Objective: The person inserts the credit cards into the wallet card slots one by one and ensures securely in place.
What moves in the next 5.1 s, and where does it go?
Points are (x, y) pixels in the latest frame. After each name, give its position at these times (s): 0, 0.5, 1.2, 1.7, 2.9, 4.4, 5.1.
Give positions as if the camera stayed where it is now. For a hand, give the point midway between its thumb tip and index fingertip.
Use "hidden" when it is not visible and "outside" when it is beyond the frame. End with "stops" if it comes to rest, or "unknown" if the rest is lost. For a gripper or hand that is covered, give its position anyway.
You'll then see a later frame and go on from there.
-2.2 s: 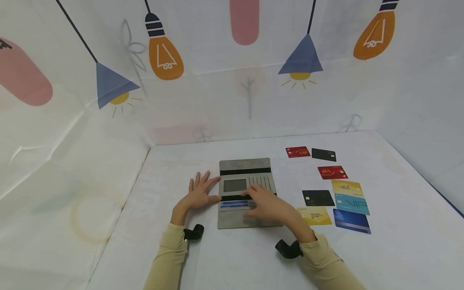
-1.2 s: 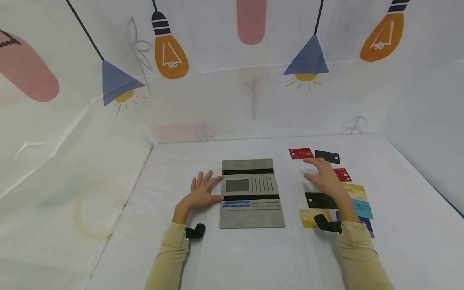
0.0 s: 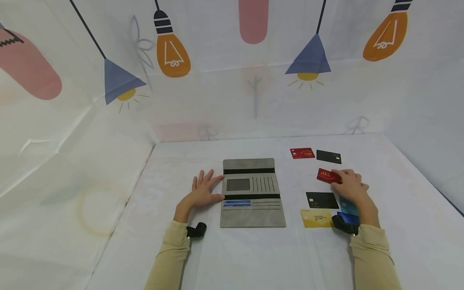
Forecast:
red VIP card: (331, 176) (329, 178) (328, 179) (323, 176) (292, 178) (248, 194) (240, 202)
right hand: (337, 179) (335, 181) (334, 176) (329, 172) (296, 175) (249, 193) (241, 200)

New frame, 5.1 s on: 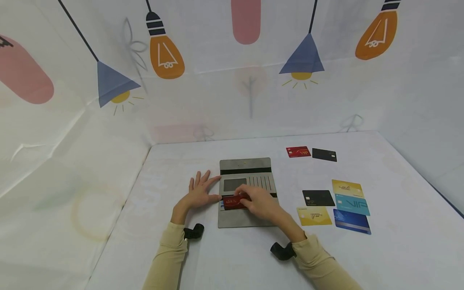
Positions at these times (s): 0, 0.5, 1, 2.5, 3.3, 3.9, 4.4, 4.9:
right hand: (238, 200) (235, 202) (235, 204) (235, 201) (235, 202) (235, 206) (231, 215) (231, 218)

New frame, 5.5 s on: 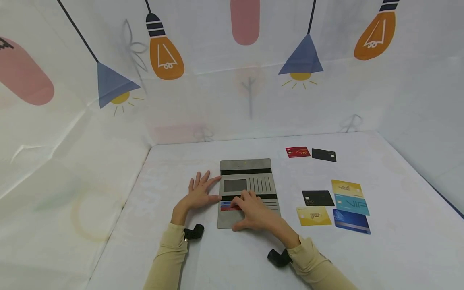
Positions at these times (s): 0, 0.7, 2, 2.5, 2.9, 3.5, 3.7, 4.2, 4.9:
right hand: (231, 221) (241, 221) (248, 213) (274, 185) (318, 169) (350, 179) (351, 183) (347, 187) (348, 187)

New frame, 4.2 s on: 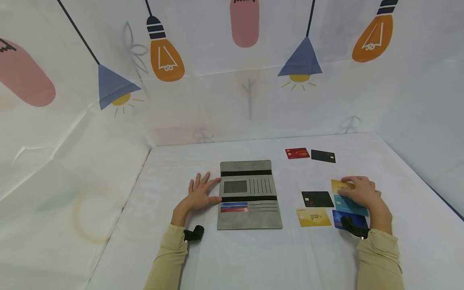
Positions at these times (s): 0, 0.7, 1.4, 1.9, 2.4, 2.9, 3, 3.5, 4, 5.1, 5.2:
gold VIP card: (346, 188) (345, 188) (345, 187) (341, 185) (329, 180) (316, 178) (313, 178) (297, 180) (280, 184) (261, 199) (261, 199)
right hand: (347, 188) (347, 188) (347, 185) (345, 182) (331, 175) (316, 173) (312, 174) (297, 175) (279, 180) (260, 196) (260, 196)

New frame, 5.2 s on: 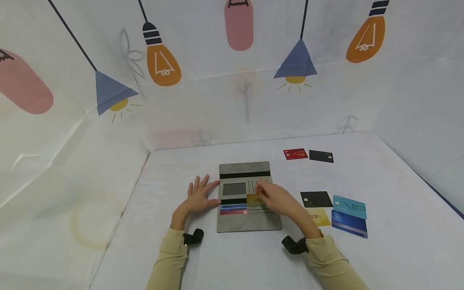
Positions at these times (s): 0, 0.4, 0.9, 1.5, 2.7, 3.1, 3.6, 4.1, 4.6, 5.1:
right hand: (259, 197) (262, 196) (258, 196) (258, 199) (258, 216) (259, 219) (259, 222) (259, 223) (261, 220) (297, 196)

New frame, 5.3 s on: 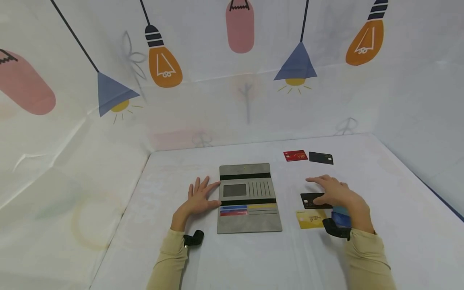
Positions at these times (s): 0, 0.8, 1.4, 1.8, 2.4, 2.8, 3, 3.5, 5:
black credit card: (317, 201) (315, 195) (318, 188) (315, 187) (308, 185) (298, 185) (294, 185) (280, 187) (263, 203)
right hand: (313, 195) (324, 198) (328, 189) (328, 185) (320, 184) (310, 183) (305, 183) (290, 185) (271, 201)

